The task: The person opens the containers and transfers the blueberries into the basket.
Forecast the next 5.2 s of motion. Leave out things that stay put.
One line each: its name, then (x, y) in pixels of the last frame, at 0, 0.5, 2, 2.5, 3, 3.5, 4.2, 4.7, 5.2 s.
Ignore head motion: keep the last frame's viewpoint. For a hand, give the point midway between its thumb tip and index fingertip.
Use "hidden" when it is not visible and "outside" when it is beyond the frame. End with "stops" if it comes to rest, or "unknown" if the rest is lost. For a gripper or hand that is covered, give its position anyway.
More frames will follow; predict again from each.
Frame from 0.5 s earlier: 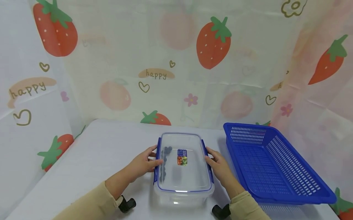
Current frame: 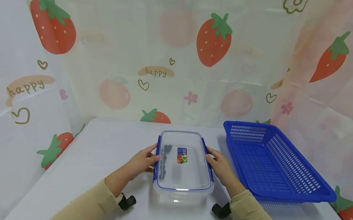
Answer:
left hand: (159, 147) (158, 146) (153, 153) (154, 149) (160, 149) stops
right hand: (201, 148) (202, 149) (202, 150) (202, 149) (201, 149) (202, 149) (206, 152) (205, 156) (203, 151)

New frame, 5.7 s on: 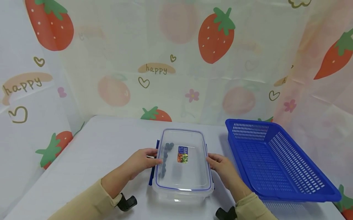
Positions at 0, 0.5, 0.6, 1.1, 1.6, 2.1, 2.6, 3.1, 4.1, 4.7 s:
clear plastic lid with blue seal and label: (183, 158) (183, 158) (183, 158) (184, 157) (184, 157) (187, 155) (187, 153) (188, 152) (140, 139) (111, 147)
left hand: (161, 153) (161, 153) (161, 153) (161, 151) (161, 151) (164, 150) (164, 149) (164, 147) (116, 138) (88, 147)
right hand: (202, 153) (201, 154) (201, 154) (202, 154) (202, 153) (206, 151) (207, 150) (207, 147) (168, 134) (140, 142)

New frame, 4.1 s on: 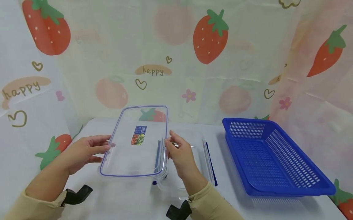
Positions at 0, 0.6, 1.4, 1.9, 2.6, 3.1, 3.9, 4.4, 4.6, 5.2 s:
clear plastic lid with blue seal and label: (138, 139) (109, 148) (108, 164) (109, 167) stops
left hand: (114, 139) (86, 149) (88, 164) (88, 167) (90, 168) (89, 162) (102, 137) (126, 133) (134, 134) (157, 146)
right hand: (166, 134) (138, 143) (135, 158) (133, 165) (133, 165) (127, 162) (140, 137) (168, 132) (176, 131) (187, 133)

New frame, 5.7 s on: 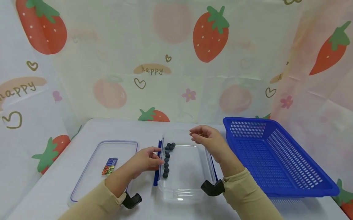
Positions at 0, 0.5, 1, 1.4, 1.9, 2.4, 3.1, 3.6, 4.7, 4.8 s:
blueberry: (172, 148) (172, 148) (172, 148) (172, 148) (172, 148) (172, 148) (171, 149) (170, 151) (170, 156) (170, 156)
right hand: (188, 132) (188, 127) (178, 124) (171, 130) (170, 140) (168, 144) (171, 146) (171, 148) (171, 153) (171, 153)

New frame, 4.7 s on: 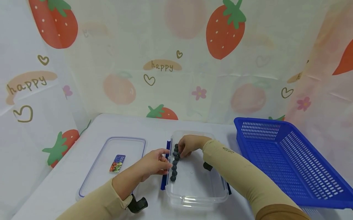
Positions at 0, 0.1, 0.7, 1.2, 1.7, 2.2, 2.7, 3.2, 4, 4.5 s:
blueberry: (179, 156) (179, 156) (180, 151) (183, 145) (197, 131) (228, 122) (256, 126) (265, 135) (287, 157) (287, 157)
right hand: (179, 152) (179, 152) (179, 148) (182, 143) (193, 130) (218, 121) (243, 125) (251, 134) (251, 135) (246, 126)

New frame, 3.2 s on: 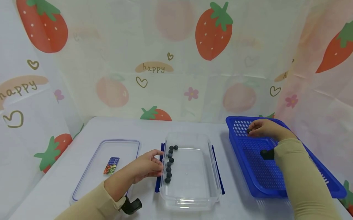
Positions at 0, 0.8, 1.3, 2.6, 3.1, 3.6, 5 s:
blueberry: (248, 131) (266, 150) stops
blueberry: (176, 147) (176, 147) (176, 147) (176, 147) (176, 147) (176, 147) (178, 157)
right hand: (242, 132) (242, 132) (236, 124) (184, 130) (175, 140) (174, 144) (177, 154)

